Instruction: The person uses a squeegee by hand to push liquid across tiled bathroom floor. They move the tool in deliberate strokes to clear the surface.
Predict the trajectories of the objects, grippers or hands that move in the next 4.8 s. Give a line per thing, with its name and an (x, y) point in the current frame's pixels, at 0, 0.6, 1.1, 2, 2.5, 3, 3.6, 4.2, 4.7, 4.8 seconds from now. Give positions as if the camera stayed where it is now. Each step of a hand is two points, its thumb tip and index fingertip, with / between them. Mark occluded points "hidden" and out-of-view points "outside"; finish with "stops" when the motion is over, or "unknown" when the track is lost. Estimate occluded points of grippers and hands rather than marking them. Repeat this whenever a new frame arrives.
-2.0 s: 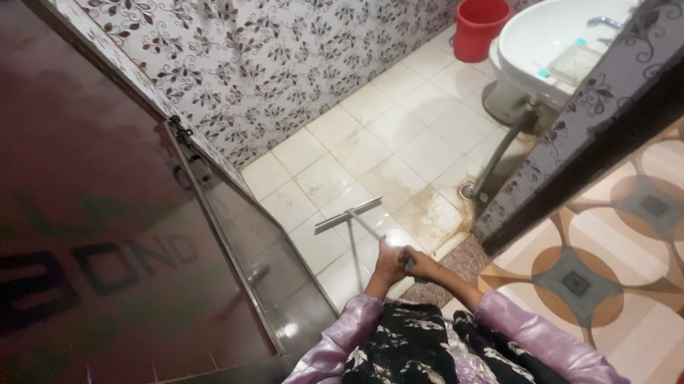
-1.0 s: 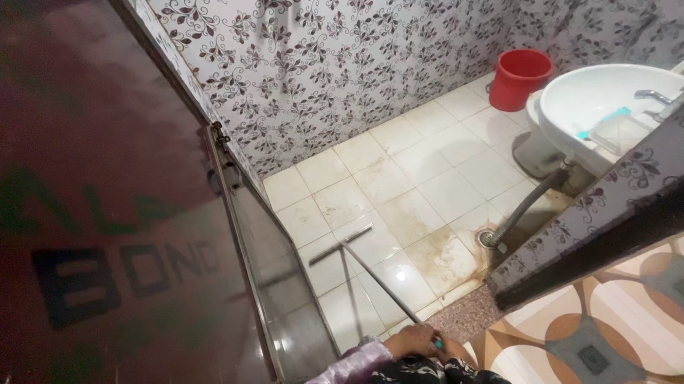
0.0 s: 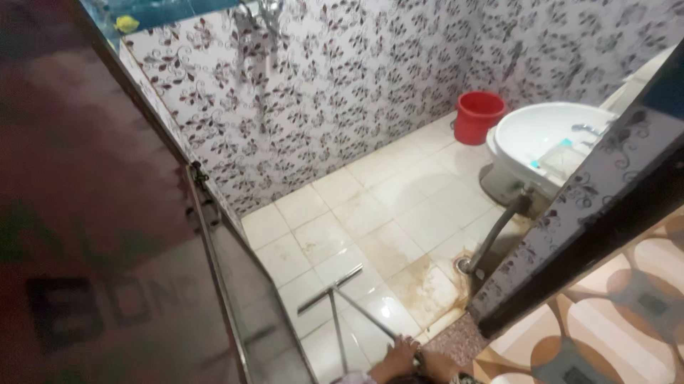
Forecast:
long-handled floor squeegee: (366, 313) (359, 304) (350, 300) (359, 307) (348, 298) (375, 321) (363, 319) (360, 309) (361, 320) (360, 324)
left hand: (424, 367)/(421, 338) (416, 355)/(409, 332) (405, 350)/(397, 327) (409, 343)/(406, 333) (402, 363)/(395, 333) (439, 362)/(439, 348) (419, 359)/(411, 350) (401, 348)/(399, 340) (407, 370)/(407, 349) (406, 378)/(404, 359)
right hand: (409, 365)/(413, 345) (408, 358)/(402, 345) (401, 351)/(395, 340) (407, 354)/(406, 342) (400, 357)/(392, 342) (441, 369)/(436, 355) (422, 377)/(410, 353) (400, 365)/(390, 345) (393, 374)/(381, 353) (388, 383)/(376, 362)

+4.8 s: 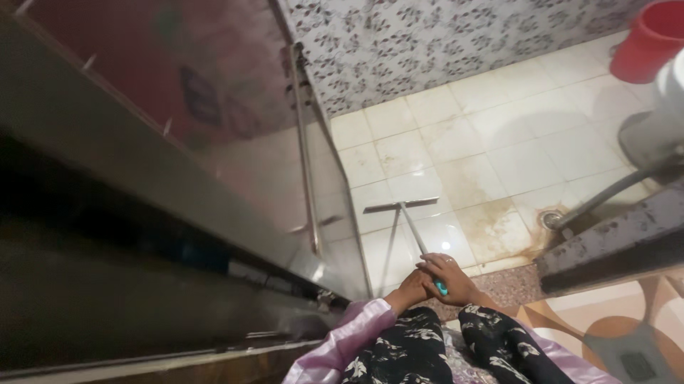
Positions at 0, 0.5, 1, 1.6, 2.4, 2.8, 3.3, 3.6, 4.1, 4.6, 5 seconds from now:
long-handled floor squeegee: (415, 231) (411, 265) (418, 270) (429, 214) (427, 178) (432, 209) (464, 284) (466, 290) (455, 243) (454, 170) (453, 156)
left hand: (443, 288)/(447, 273) (439, 328)/(439, 311) (444, 338)/(445, 317) (456, 282)/(456, 262) (447, 233)/(446, 228) (443, 272)/(443, 268) (479, 361)/(476, 364) (489, 375)/(486, 374) (479, 328)/(476, 316) (477, 239)/(472, 232) (458, 218)/(455, 210)
right hand: (425, 283)/(420, 265) (415, 326)/(414, 310) (423, 336)/(420, 321) (437, 278)/(434, 265) (434, 225)/(431, 217) (430, 266)/(430, 258) (480, 360)/(472, 340) (480, 378)/(471, 357) (461, 328)/(455, 311) (466, 224)/(461, 215) (451, 198)/(451, 194)

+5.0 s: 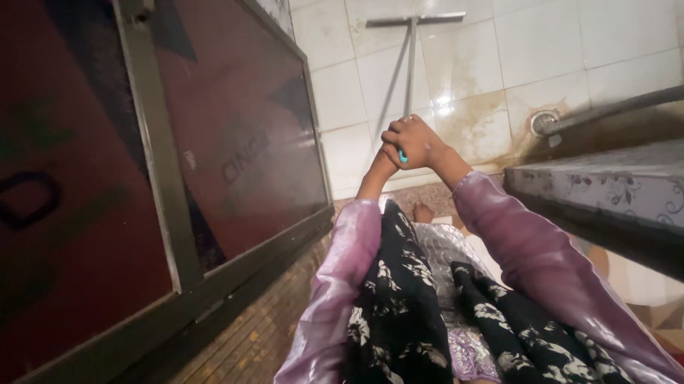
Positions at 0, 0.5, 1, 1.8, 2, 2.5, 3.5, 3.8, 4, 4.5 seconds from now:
long-handled floor squeegee: (410, 69) (424, 125) (438, 244) (430, 270) (426, 272) (425, 272) (448, 303) (444, 309) (439, 311) (425, 302)
left hand: (410, 148)/(410, 136) (411, 176)/(408, 167) (448, 307)/(449, 292) (441, 315)/(443, 306) (431, 317)/(432, 307) (433, 334)/(431, 314) (443, 383)/(452, 363) (444, 368)/(451, 349) (436, 350)/(442, 333) (438, 361)/(446, 346)
right hand: (387, 150)/(390, 143) (390, 196)/(394, 187) (430, 341)/(425, 323) (430, 357)/(426, 337) (421, 355)/(414, 338) (418, 379)/(408, 359) outside outside outside outside/(412, 380)

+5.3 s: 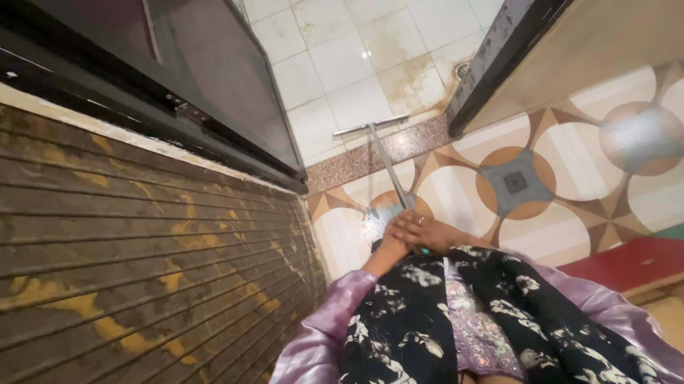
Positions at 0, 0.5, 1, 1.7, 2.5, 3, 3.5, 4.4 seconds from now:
long-handled floor squeegee: (389, 166) (377, 171) (367, 165) (340, 116) (326, 56) (308, 71) (292, 81) (306, 80)
left hand: (422, 229)/(420, 207) (416, 228)/(416, 215) (398, 222)/(400, 209) (365, 190)/(368, 167) (344, 130)/(345, 122) (333, 131)/(337, 119) (319, 138)/(322, 126) (323, 139)/(330, 130)
right hand: (418, 243)/(391, 229) (409, 248)/(386, 230) (392, 237)/(375, 216) (350, 188)/(337, 175) (326, 106)/(315, 93) (309, 132)/(295, 111) (290, 137)/(279, 117) (307, 131)/(297, 105)

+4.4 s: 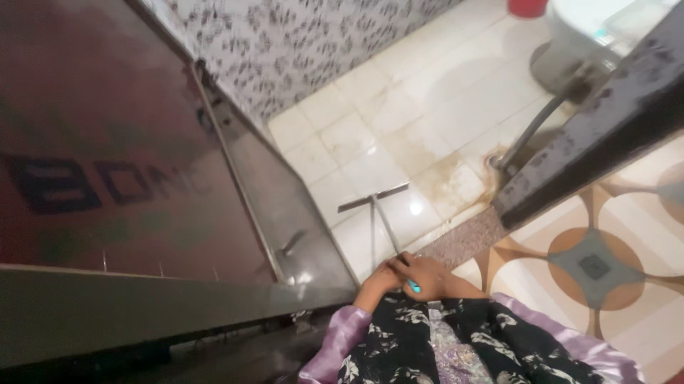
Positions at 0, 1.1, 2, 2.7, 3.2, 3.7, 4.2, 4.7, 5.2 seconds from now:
long-handled floor squeegee: (387, 226) (376, 212) (402, 221) (402, 226) (403, 227) (398, 225) (392, 217) stops
left hand: (411, 281)/(414, 267) (392, 273)/(395, 257) (410, 272)/(411, 256) (415, 278)/(419, 260) (427, 280)/(428, 265) (424, 280)/(426, 268) (414, 282)/(416, 264) (409, 289)/(404, 257) (406, 276)/(404, 249)
right hand: (408, 286)/(392, 260) (374, 280)/(363, 264) (396, 278)/(383, 259) (401, 285)/(387, 265) (418, 294)/(398, 283) (421, 304)/(404, 299) (412, 296)/(395, 290) (407, 294)/(393, 285) (403, 289)/(392, 282)

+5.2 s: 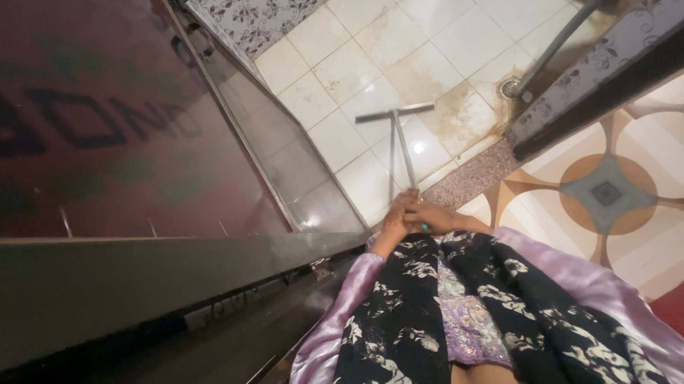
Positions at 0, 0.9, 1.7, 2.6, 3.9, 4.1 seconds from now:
long-handled floor squeegee: (405, 151) (416, 163) (421, 165) (439, 187) (466, 151) (443, 135)
left hand: (421, 218)/(419, 190) (437, 232)/(440, 212) (442, 213)/(447, 204) (479, 242)/(485, 230) (530, 197)/(527, 176) (506, 186)/(501, 167)
right hand: (419, 230)/(408, 224) (432, 244)/(420, 239) (448, 225)/(445, 218) (497, 261)/(488, 239) (543, 198)/(531, 189) (514, 190)/(504, 173)

